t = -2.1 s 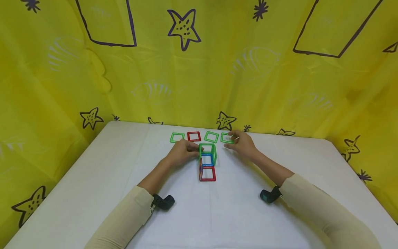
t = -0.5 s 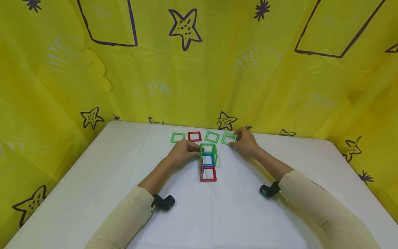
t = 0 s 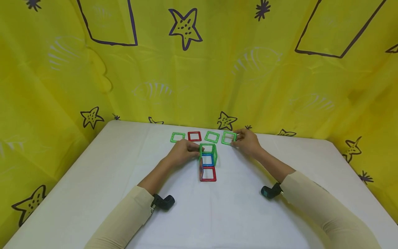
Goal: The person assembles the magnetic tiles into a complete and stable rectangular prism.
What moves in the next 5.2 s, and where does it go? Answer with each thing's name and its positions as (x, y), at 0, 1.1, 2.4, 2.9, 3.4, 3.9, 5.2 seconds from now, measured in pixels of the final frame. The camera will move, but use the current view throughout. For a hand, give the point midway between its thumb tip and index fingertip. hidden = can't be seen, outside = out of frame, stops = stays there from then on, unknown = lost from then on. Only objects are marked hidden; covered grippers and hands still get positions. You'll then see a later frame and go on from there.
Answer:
green square magnetic tile: (229, 138) (227, 140) (227, 150) (226, 154) (226, 157) (225, 161) (222, 168)
right hand: (237, 138) (236, 141) (233, 155) (231, 160) (232, 163) (230, 167) (226, 176)

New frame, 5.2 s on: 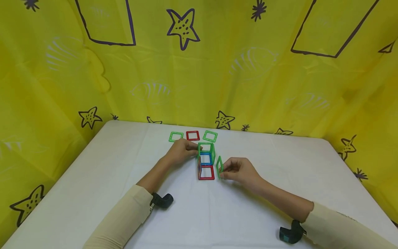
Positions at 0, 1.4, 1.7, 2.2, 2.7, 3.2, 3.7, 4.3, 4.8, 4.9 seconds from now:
green square magnetic tile: (220, 167) (216, 168) (216, 168) (216, 168) (215, 168) (216, 169) (215, 170) (213, 172) stops
left hand: (203, 151) (203, 151) (203, 151) (203, 151) (203, 151) (204, 148) (195, 140) (182, 135) stops
right hand: (224, 174) (219, 177) (221, 176) (223, 155) (220, 154) (220, 149) (222, 150) (225, 152) (229, 156) (230, 158)

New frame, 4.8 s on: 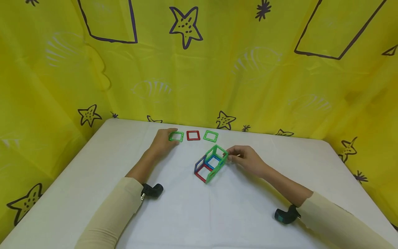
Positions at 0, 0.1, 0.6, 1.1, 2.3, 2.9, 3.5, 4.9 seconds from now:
magnetic tile box structure: (211, 163) (212, 163) (213, 163) (216, 158) (215, 157) (215, 157) (215, 155) (215, 153)
green square magnetic tile: (212, 173) (212, 173) (209, 173) (206, 163) (206, 163) (207, 162) (207, 161) (206, 158)
green square magnetic tile: (177, 136) (177, 137) (177, 138) (177, 139) (178, 139) (182, 139) (187, 141) (199, 152)
left hand: (180, 135) (180, 136) (180, 137) (181, 137) (182, 140) (186, 140) (190, 143) (201, 151)
right hand: (230, 157) (231, 158) (234, 160) (236, 164) (235, 157) (235, 157) (235, 155) (234, 152)

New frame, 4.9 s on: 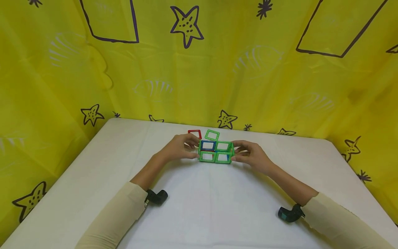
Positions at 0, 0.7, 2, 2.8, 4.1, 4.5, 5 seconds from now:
left hand: (202, 150) (203, 151) (197, 139) (194, 135) stops

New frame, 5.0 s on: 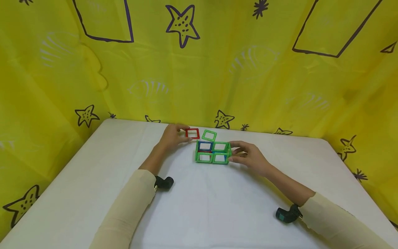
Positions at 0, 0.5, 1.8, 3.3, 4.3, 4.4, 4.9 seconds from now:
red square magnetic tile: (192, 133) (195, 132) (205, 142) (206, 147) stops
left hand: (193, 135) (196, 133) (206, 141) (206, 148) (204, 139) (202, 135) (200, 128)

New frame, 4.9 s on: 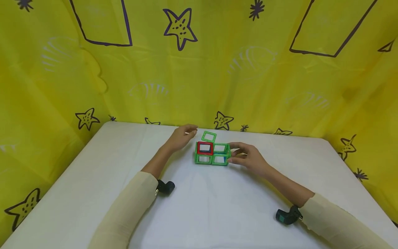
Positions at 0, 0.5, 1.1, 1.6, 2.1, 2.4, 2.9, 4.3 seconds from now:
left hand: (199, 130) (205, 130) (206, 132) (209, 136) (209, 136) (209, 136) (211, 134) (213, 130)

